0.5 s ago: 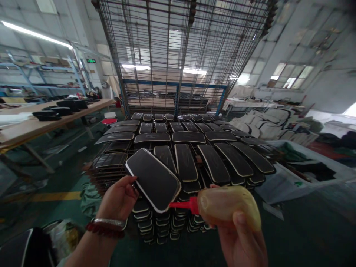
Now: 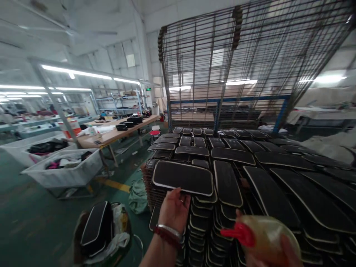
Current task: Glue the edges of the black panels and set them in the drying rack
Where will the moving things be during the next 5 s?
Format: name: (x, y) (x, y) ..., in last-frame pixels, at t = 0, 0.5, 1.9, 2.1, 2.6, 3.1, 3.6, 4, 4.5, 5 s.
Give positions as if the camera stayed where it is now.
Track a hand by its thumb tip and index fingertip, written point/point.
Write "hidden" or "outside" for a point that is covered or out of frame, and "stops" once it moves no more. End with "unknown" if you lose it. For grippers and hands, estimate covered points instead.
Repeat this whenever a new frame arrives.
glue bottle with red nozzle: (245, 243) (214, 242) (229, 204) (227, 200) (230, 208) (214, 222) (199, 239) (193, 260) (209, 203) (195, 202)
black panel with white edging: (183, 178) (192, 196) (149, 226) (151, 229) (151, 228) (150, 232) (148, 227) (149, 217) (148, 230) (158, 229)
left hand: (182, 189)/(178, 187) (191, 209)/(187, 215) (144, 222)/(149, 209) (143, 224)/(150, 213) (144, 224)/(153, 215) (145, 223)/(153, 211) (146, 216)/(154, 203) (147, 208)/(150, 198) (144, 219)/(151, 204) (154, 224)/(159, 210)

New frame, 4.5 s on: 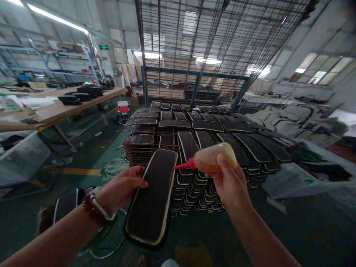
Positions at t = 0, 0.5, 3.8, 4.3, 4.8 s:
glue bottle with red nozzle: (213, 159) (199, 161) hidden hidden (233, 169)
black panel with white edging: (152, 197) (161, 193) (167, 145) stops
black panel with white edging: (66, 205) (66, 205) hidden hidden (105, 181)
left hand: (152, 187)/(153, 174) (161, 189)/(161, 177) unknown
right hand: (219, 155)/(217, 152) (204, 157)/(204, 154) unknown

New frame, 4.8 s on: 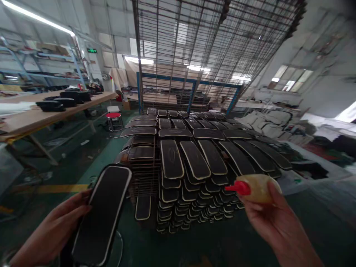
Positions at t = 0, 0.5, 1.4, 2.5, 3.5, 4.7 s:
glue bottle with red nozzle: (255, 188) (283, 183) (293, 199) (268, 211) (255, 226) (243, 214)
black panel with white edging: (102, 215) (191, 248) (191, 248) (190, 244) (166, 216) (149, 228)
left hand: (93, 204)/(96, 196) (185, 237)/(195, 217) (188, 226)/(204, 213) (190, 220)/(187, 203) (152, 204)/(152, 191) (133, 239)/(123, 235)
right hand: (263, 183)/(258, 179) (300, 176)/(277, 172) (308, 191)/(282, 184) (282, 207)/(264, 200) (266, 225)/(251, 203) (254, 219)/(243, 192)

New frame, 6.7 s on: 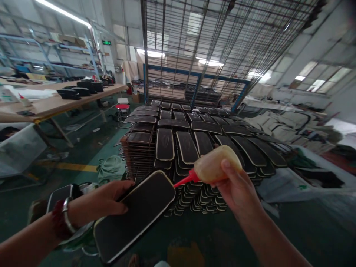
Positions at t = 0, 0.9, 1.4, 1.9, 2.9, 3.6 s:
glue bottle with red nozzle: (215, 165) (207, 175) (194, 187) (188, 200) (177, 175) (175, 189)
black panel with white edging: (135, 215) (141, 206) (138, 208) (131, 203) (143, 222) (137, 217)
left hand: (133, 214)/(148, 200) (140, 202)/(152, 188) (140, 197)/(148, 185) (134, 192)/(139, 181) (136, 211)/(143, 195) (131, 209)/(137, 193)
right hand: (222, 160)/(215, 154) (213, 169)/(210, 168) (200, 182)/(197, 179) (193, 195)/(189, 189) (181, 169)/(183, 167) (178, 183)/(180, 171)

